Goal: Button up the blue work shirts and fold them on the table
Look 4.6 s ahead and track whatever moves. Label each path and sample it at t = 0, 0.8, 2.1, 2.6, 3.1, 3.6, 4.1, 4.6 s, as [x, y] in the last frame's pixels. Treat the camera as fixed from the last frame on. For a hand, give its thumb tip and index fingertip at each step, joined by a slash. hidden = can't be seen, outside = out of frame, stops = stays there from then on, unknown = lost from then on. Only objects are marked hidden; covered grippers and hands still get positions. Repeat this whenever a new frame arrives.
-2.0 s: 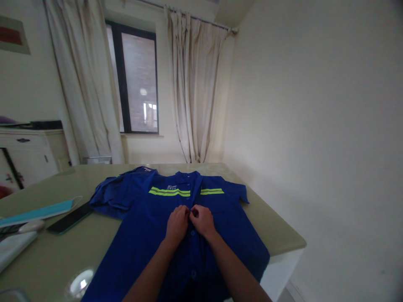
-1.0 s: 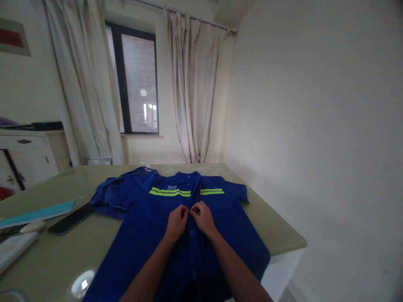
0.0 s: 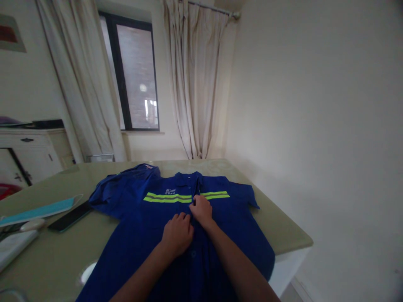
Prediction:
blue work shirt with reflective stripes: [196, 237] [192, 241] [192, 227] [191, 226] [193, 227] stops
left hand: [189, 220]/[190, 218] [186, 207]/[188, 205] [187, 200]/[190, 200] [189, 198]/[190, 201] [190, 200]/[193, 200] [186, 189]/[189, 190] [189, 188]/[188, 187] [188, 186]/[190, 186]
right hand: [193, 204]/[193, 202] [193, 205]/[192, 206] [191, 203]/[191, 202] [191, 201]/[192, 200] [193, 196]/[192, 199] [193, 185]/[193, 187] stops

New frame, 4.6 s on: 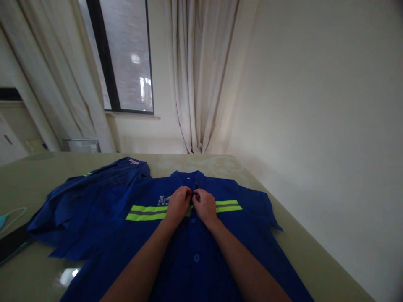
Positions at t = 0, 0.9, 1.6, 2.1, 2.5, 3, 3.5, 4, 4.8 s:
blue work shirt with reflective stripes: [195, 261] [194, 260] [195, 260] [195, 261] [195, 261] [194, 260] [191, 247] [195, 241] [195, 241]
left hand: [188, 195]/[191, 194] [190, 193]/[192, 192] [190, 196]/[192, 193] [189, 195]/[191, 191] [188, 195]/[193, 193] [185, 192]/[185, 192] [180, 188]/[185, 182] [183, 203]/[179, 192] [117, 196]/[109, 193]
right hand: [195, 196]/[191, 194] [193, 193]/[190, 195] [193, 192]/[193, 194] [194, 193]/[192, 194] [195, 192]/[194, 193] [199, 189]/[197, 183] [182, 199]/[185, 187] [188, 189]/[190, 180] [183, 223]/[182, 202]

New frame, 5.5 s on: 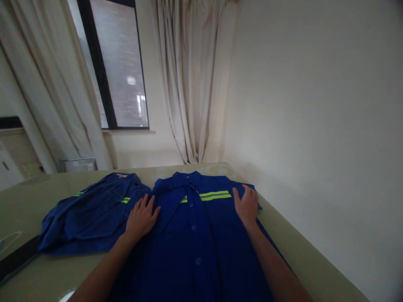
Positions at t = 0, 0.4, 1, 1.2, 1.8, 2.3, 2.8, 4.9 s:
blue work shirt with reflective stripes: [196, 247] [196, 247] [198, 248] [198, 249] [198, 255] [206, 244] [190, 228] [184, 203]
left hand: [159, 208]/[153, 199] [144, 197]/[143, 201] [157, 204]/[156, 195] [181, 210]/[182, 199] [199, 225]/[207, 224] [204, 245]/[204, 230] [212, 274]/[207, 234] [136, 183]/[128, 174]
right hand: [234, 190]/[241, 187] [249, 194]/[259, 196] [250, 199]/[256, 195] [250, 200]/[259, 197] [220, 190]/[217, 177] [197, 191]/[201, 184] [184, 186]/[187, 180] [234, 166]/[231, 166]

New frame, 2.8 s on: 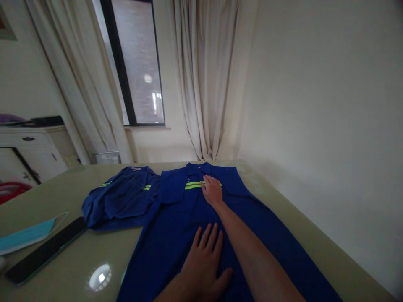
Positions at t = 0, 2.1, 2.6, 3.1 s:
blue work shirt with reflective stripes: [208, 223] [202, 198] [200, 205] [201, 223]
left hand: [233, 273]/[226, 232] [157, 177]/[149, 168] [155, 221]/[151, 213] [156, 198]/[153, 194]
right hand: [201, 181]/[203, 176] [255, 164]/[251, 163] [252, 207]/[255, 198] [246, 194]/[247, 187]

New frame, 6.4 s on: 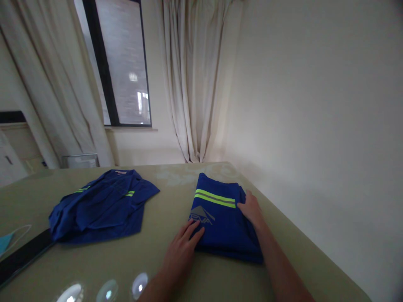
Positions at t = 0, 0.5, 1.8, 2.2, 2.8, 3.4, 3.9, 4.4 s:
blue work shirt with reflective stripes: [222, 218] [222, 208] [229, 184] stops
blue work shirt with reflective stripes: [101, 207] [101, 207] [189, 251] [187, 263] [168, 182] [178, 220] [180, 213] [172, 244]
left hand: [186, 247]/[204, 230] [149, 221]/[147, 210] [157, 213]/[169, 210] [166, 214]/[167, 214] [135, 106]/[119, 97] [143, 258]/[149, 248] [140, 252]/[144, 229] [100, 235]/[128, 229]

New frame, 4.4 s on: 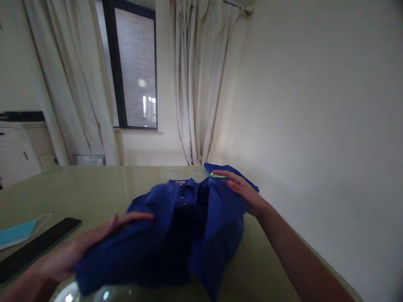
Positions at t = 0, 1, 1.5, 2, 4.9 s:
blue work shirt with reflective stripes: [181, 232] [174, 209] [176, 211] [183, 232] [185, 225]
left hand: [124, 217]/[142, 217] [160, 254]/[156, 247] [128, 243]/[133, 236] [138, 253]/[141, 242] [172, 226]/[175, 218]
right hand: [225, 180]/[215, 174] [201, 187]/[201, 184] [229, 241]/[218, 233] [256, 250]/[241, 236] [217, 202]/[210, 200]

